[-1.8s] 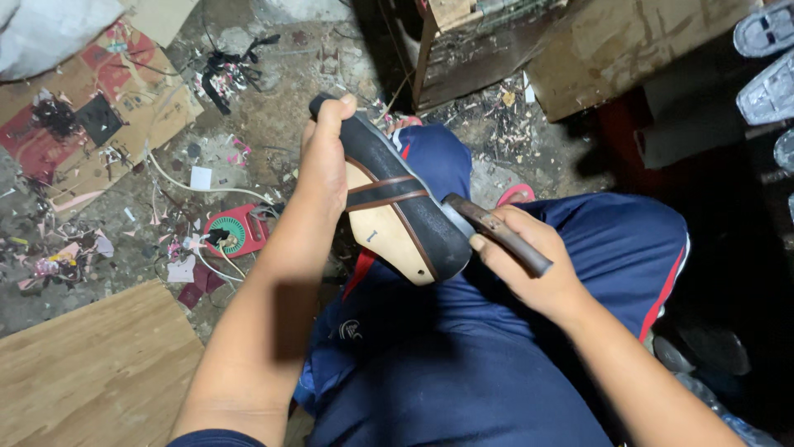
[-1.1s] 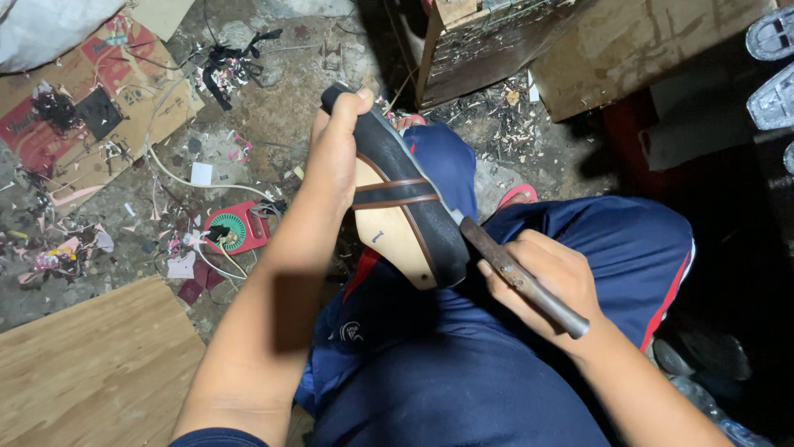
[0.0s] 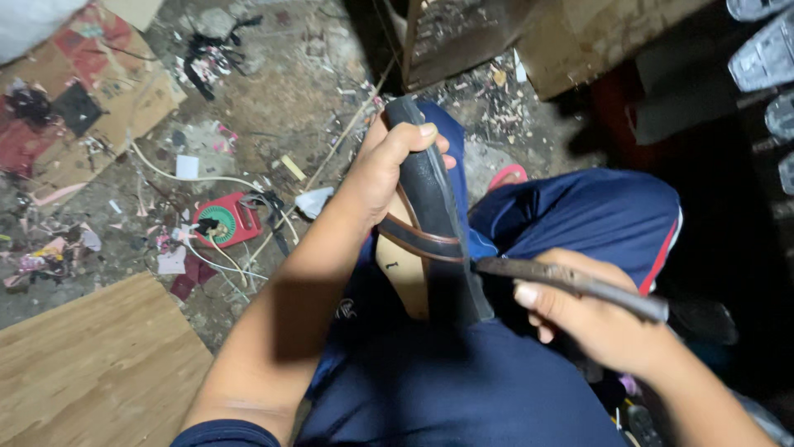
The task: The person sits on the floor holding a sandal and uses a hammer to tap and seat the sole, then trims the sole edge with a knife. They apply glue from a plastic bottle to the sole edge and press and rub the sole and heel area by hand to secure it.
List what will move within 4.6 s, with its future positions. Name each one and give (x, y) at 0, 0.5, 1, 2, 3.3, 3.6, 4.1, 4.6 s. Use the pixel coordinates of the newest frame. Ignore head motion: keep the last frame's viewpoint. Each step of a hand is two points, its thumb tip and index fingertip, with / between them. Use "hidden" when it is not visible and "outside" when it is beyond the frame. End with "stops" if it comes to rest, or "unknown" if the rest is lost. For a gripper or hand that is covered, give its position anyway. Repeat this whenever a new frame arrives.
cobbler's hammer with wooden handle: (564, 281) (560, 254) (558, 253) (525, 273) (516, 298) (539, 242) (538, 233) (526, 153)
left hand: (422, 130)/(423, 121) (438, 120)/(439, 128) (451, 126)/(446, 121) (445, 110)/(445, 112) (447, 114)/(442, 114) (428, 112)/(432, 112) stops
right hand: (520, 297)/(525, 299) (526, 247)/(534, 270) (502, 255)/(513, 269) (487, 261)/(506, 258) (480, 281)/(509, 285) (523, 264)/(531, 244) (489, 237)/(509, 229) (471, 171)/(496, 168)

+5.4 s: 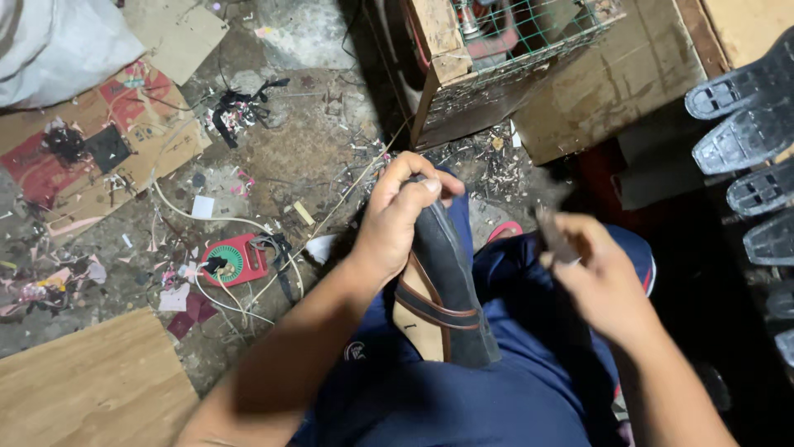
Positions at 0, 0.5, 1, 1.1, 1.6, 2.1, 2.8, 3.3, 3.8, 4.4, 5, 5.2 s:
black shoe with brown strap on a wooden last: (442, 286) (461, 312) (474, 313) (474, 313) (472, 320) (469, 307) (456, 298) (439, 286) (430, 280) (429, 278) stops
cobbler's hammer with wooden handle: (558, 242) (654, 382) (559, 377) (561, 379) (560, 351) (562, 316) (544, 295) (517, 335) (502, 321) (517, 337) (487, 317) (508, 345)
left hand: (430, 185)/(439, 183) (472, 180)/(481, 221) (500, 184)/(502, 229) (505, 186)/(506, 228) (518, 193)/(512, 231) (484, 178)/(486, 218) (452, 171)/(462, 212) (436, 160)/(448, 199) (424, 157)/(435, 190) (409, 160)/(418, 187) stops
right hand: (544, 261)/(545, 230) (583, 357)/(630, 316) (528, 338)/(543, 295) (536, 339)/(551, 294) (542, 327)/(557, 278) (513, 316)/(526, 298) (507, 295)/(507, 278) (481, 311)/(497, 310) (469, 301)/(485, 300) (486, 333)/(499, 329) (458, 301)/(473, 299) (480, 333)/(496, 327)

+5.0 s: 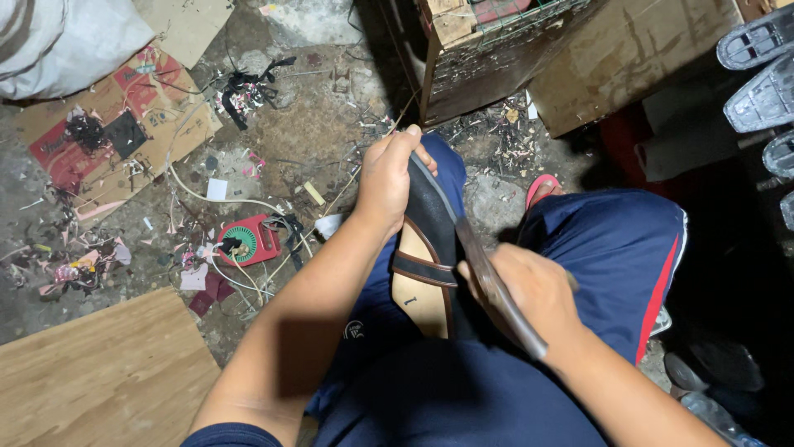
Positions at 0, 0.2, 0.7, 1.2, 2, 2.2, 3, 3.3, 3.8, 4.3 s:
black shoe with brown strap on a wooden last: (427, 251) (432, 249) (432, 251) (438, 247) (456, 258) (468, 265) (490, 279) (502, 288) (488, 272) (497, 283)
cobbler's hammer with wooden handle: (494, 291) (517, 319) (483, 218) (499, 235) (584, 265) (591, 349) (598, 303) (596, 277) (570, 351) (581, 349)
left hand: (411, 128)/(424, 159) (409, 129)/(421, 158) (412, 128)/(422, 156) (412, 127)/(427, 155) (438, 129)/(457, 165) (464, 137)/(488, 180) (480, 130)/(508, 186) (518, 149)/(532, 195) (500, 130)/(518, 176) (518, 145)/(532, 190)
right hand: (464, 274)/(480, 272) (488, 308)/(504, 301) (454, 214)/(468, 210) (469, 240)/(474, 233) (537, 247)/(533, 237) (534, 325)/(546, 321) (537, 280)/(544, 253) (539, 254)/(564, 246) (530, 300)/(560, 306) (536, 306)/(567, 304)

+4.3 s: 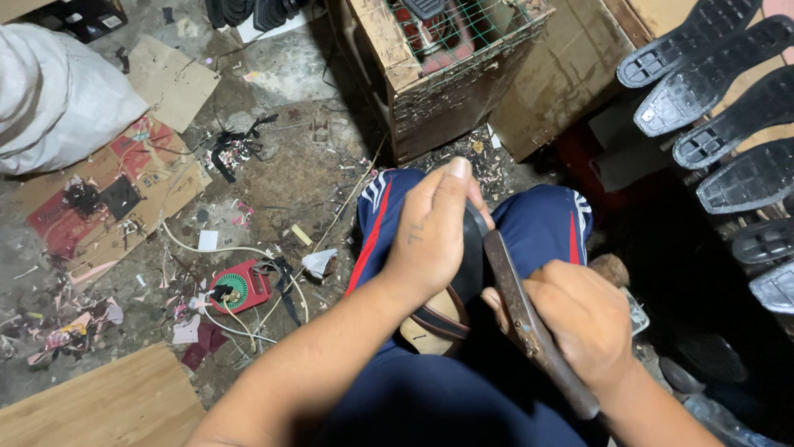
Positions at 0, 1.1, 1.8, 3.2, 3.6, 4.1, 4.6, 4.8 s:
black shoe with brown strap on a wooden last: (457, 286) (439, 278) (449, 283) (437, 232) (448, 249) (460, 249) (484, 254) (486, 264)
cobbler's hammer with wooden handle: (531, 333) (509, 283) (542, 277) (629, 336) (552, 359) (559, 278) (587, 295) (600, 318)
left hand: (456, 166)/(476, 202) (416, 155)/(441, 187) (440, 168)/(463, 203) (483, 252)/(463, 206) (484, 277)/(478, 236) (499, 277)/(484, 229) (521, 302)/(515, 221) (494, 304)/(486, 228)
right hand: (489, 301)/(514, 295) (475, 265)/(482, 249) (486, 256)/(500, 245) (569, 318)/(583, 265) (497, 320)/(517, 268) (492, 285)/(548, 211) (532, 315)/(562, 240) (555, 320)/(577, 266)

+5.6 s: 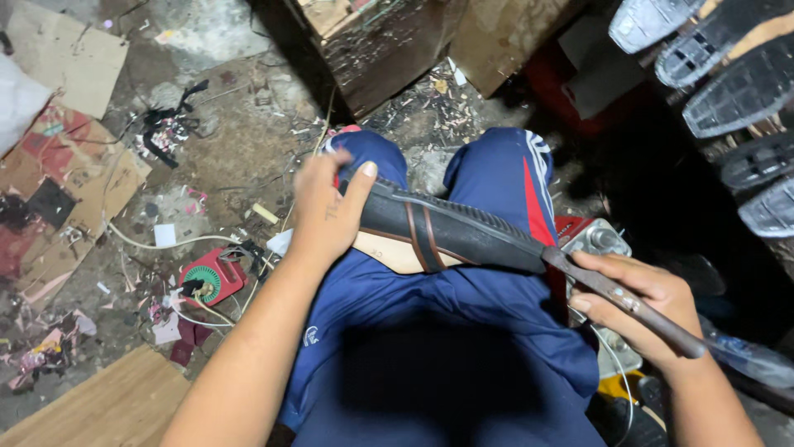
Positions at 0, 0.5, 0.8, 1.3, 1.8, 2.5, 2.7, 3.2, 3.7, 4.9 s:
black shoe with brown strap on a wooden last: (440, 232) (437, 232) (443, 231) (446, 182) (449, 178) (449, 177) (448, 177) (453, 175) (391, 191) (429, 262)
cobbler's hammer with wooden handle: (625, 303) (623, 301) (631, 297) (580, 240) (456, 192) (586, 197) (598, 193) (452, 213) (541, 296) (534, 261)
left hand: (373, 171)/(359, 158) (373, 185)/(357, 179) (389, 187)/(363, 185) (384, 181)/(368, 157) (381, 187)/(364, 164) (374, 174)/(363, 158) (395, 194)/(368, 160) (404, 219)/(368, 159) (391, 214)/(334, 147) (306, 157)/(333, 135)
right hand: (580, 305)/(581, 258) (585, 297)/(570, 271) (585, 287)/(574, 285) (548, 271)/(550, 223) (427, 219)/(438, 165) (582, 211)/(581, 219) (576, 225)/(574, 228) (425, 246)/(444, 229) (546, 325)/(564, 292) (525, 299)/(475, 266)

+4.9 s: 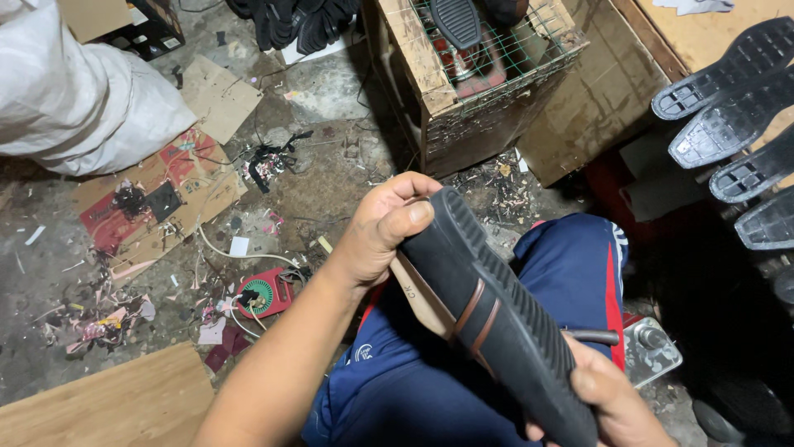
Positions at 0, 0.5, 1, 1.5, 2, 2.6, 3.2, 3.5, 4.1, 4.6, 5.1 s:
black shoe with brown strap on a wooden last: (494, 313) (507, 272) (500, 278) (477, 275) (470, 276) (482, 293) (508, 293) (516, 305) (464, 310) (467, 324) (453, 316)
cobbler's hammer with wooden handle: (588, 339) (588, 339) (588, 339) (588, 339) (573, 359) (577, 375) (581, 391) stops
left hand: (423, 204)/(441, 193) (422, 212)/(458, 189) (449, 233)/(456, 198) (452, 249)/(457, 194) (454, 240)/(462, 201) (478, 264)/(501, 225) (502, 323)/(496, 231) (506, 346)/(501, 271) (295, 247)/(291, 239) (354, 277)/(342, 248) (351, 265)/(342, 252)
right hand: (577, 371)/(526, 334) (541, 361)/(578, 315) (522, 379)/(559, 320) (547, 370)/(557, 335) (588, 390)/(598, 354) (522, 250)/(523, 232) (565, 252)/(568, 236) (590, 263)/(588, 245) (512, 308)/(510, 270) (515, 318)/(511, 277) (507, 309)/(504, 271)

